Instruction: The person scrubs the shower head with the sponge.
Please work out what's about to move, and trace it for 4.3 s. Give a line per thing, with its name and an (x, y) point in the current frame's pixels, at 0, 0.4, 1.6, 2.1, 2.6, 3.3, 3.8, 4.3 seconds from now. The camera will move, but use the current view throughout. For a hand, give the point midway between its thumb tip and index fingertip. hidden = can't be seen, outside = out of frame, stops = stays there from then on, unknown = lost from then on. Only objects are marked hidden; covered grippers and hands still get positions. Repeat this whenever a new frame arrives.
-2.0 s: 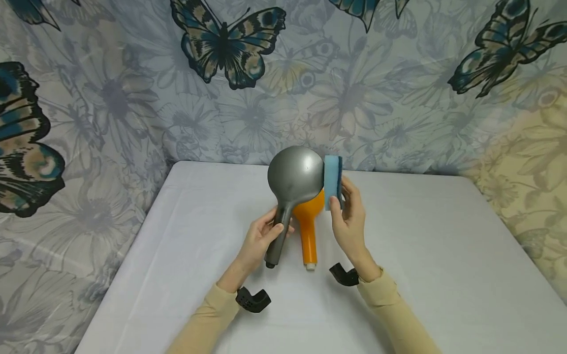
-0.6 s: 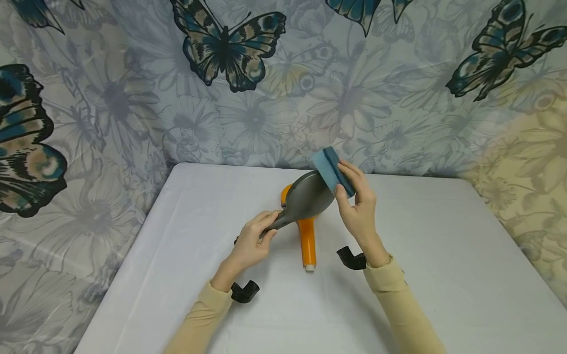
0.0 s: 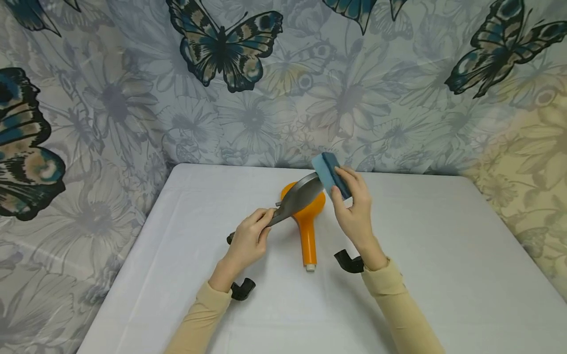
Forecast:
gray shower head: (289, 206) (286, 208) (278, 218) (288, 208) (289, 196) (288, 226) (297, 216) (290, 215)
blue sponge: (330, 175) (325, 177) (294, 202) (324, 180) (332, 181) (294, 196) (325, 175) (311, 197)
left hand: (281, 219) (280, 217) (279, 220) (281, 219) (286, 220) (302, 232) (301, 234) (297, 230)
right hand: (343, 179) (335, 185) (299, 217) (332, 187) (343, 185) (301, 209) (329, 186) (319, 207)

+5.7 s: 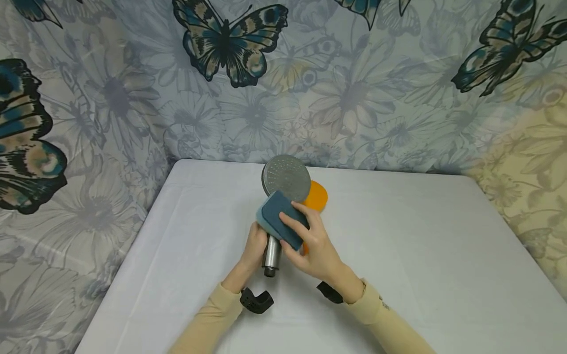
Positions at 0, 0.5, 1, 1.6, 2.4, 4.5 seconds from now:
gray shower head: hidden (276, 195) (270, 194) (267, 188) (271, 185) (257, 189)
blue sponge: (282, 219) (275, 233) (273, 237) (279, 219) (288, 210) (269, 221)
right hand: (288, 230) (284, 244) (282, 253) (286, 235) (294, 221) (277, 233)

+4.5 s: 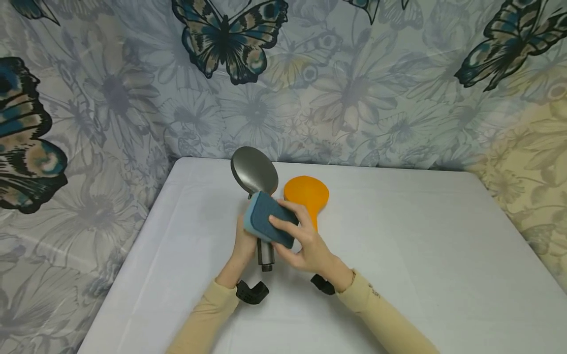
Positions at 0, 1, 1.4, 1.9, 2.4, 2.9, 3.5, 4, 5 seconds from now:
gray shower head: (258, 187) (269, 189) (267, 184) (266, 190) (252, 192) (259, 196) (258, 196) (250, 195) (260, 205)
blue sponge: (270, 219) (272, 221) (276, 215) (279, 219) (273, 244) (280, 216) (278, 217) (276, 254) (345, 236)
left hand: (271, 204) (275, 212) (271, 214) (271, 210) (260, 200) (265, 217) (262, 216) (254, 212) (259, 213)
right hand: (278, 232) (281, 232) (283, 229) (286, 233) (282, 249) (289, 222) (286, 224) (285, 266) (354, 234)

